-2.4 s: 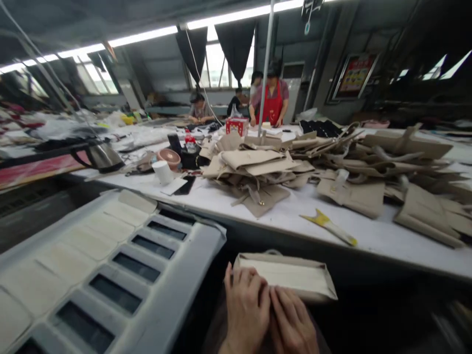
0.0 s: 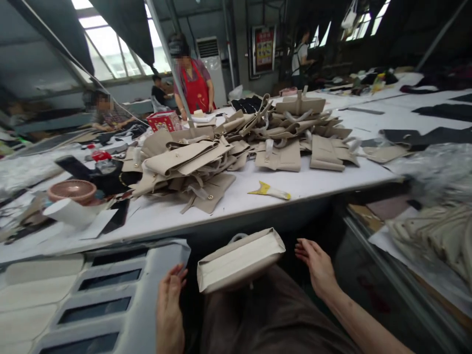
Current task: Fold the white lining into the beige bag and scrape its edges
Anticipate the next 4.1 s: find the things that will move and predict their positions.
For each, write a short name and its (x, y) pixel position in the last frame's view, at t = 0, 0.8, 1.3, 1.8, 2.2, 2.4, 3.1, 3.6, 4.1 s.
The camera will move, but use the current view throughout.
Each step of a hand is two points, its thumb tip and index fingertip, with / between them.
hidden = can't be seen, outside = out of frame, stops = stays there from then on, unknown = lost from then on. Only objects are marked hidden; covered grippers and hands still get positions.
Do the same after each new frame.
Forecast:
beige bag with white lining: (240, 261) (248, 256) (259, 248) (260, 235) (247, 252) stops
yellow scraper: (271, 191) (271, 191) (271, 191) (271, 191) (261, 189) (272, 193) (298, 267) (292, 271) (286, 273)
left hand: (174, 276)/(179, 267) (292, 216)/(294, 248) (293, 225)/(285, 254) (288, 234)/(282, 250) (281, 242)/(286, 246) (274, 246)/(287, 247) (277, 246)/(290, 246) (276, 244)/(292, 244) (276, 239)/(295, 239)

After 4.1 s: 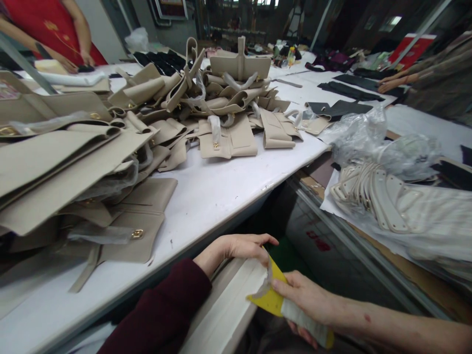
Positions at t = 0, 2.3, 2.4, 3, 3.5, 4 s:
beige bag with white lining: (227, 307) (242, 323) (241, 318) (242, 312) (243, 315) (245, 324)
yellow scraper: (286, 303) hidden (254, 242) (263, 243) (264, 247) (269, 257)
left hand: (267, 268)/(280, 248) (262, 269)/(251, 244) (262, 267)/(251, 243) (256, 257)/(226, 233) (256, 259)/(251, 254) (260, 263)/(255, 273)

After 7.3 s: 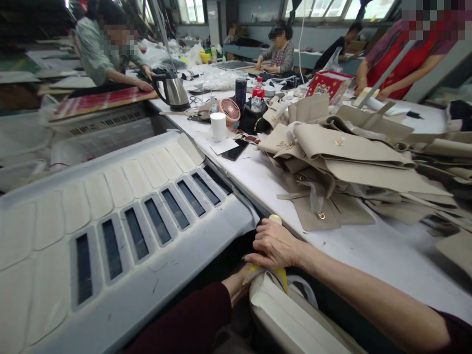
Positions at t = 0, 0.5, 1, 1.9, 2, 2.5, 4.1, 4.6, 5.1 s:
beige bag with white lining: hidden hidden hidden outside outside (314, 343) (323, 345) stops
yellow scraper: (273, 264) (273, 265) (275, 267) (292, 294) (296, 296) (300, 292) (246, 333) (249, 335) (247, 327)
right hand: (246, 262)/(263, 255) (248, 265)/(264, 260) (250, 259)/(266, 261) (266, 265)/(279, 282) (279, 266)/(290, 288) (286, 257)/(292, 282) (244, 310)/(230, 304) (253, 311)/(234, 301) (251, 305)/(233, 299)

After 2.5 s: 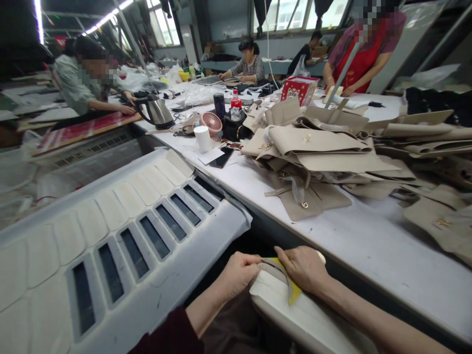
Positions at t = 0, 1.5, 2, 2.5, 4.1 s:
beige bag with white lining: (306, 317) (314, 317) (314, 317) (316, 316) (337, 337)
yellow scraper: (293, 276) (246, 321) (247, 320) (246, 314) hidden
right hand: (275, 247)/(286, 270) (241, 299)/(230, 299) (247, 296)/(232, 295) (246, 292)/(231, 294) unknown

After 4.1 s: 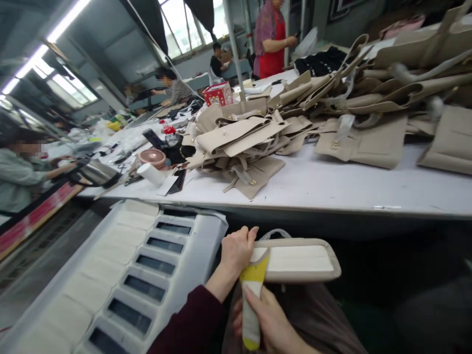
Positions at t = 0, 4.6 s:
beige bag with white lining: (294, 261) (275, 249)
left hand: (254, 229)/(250, 242) (235, 273)/(234, 279)

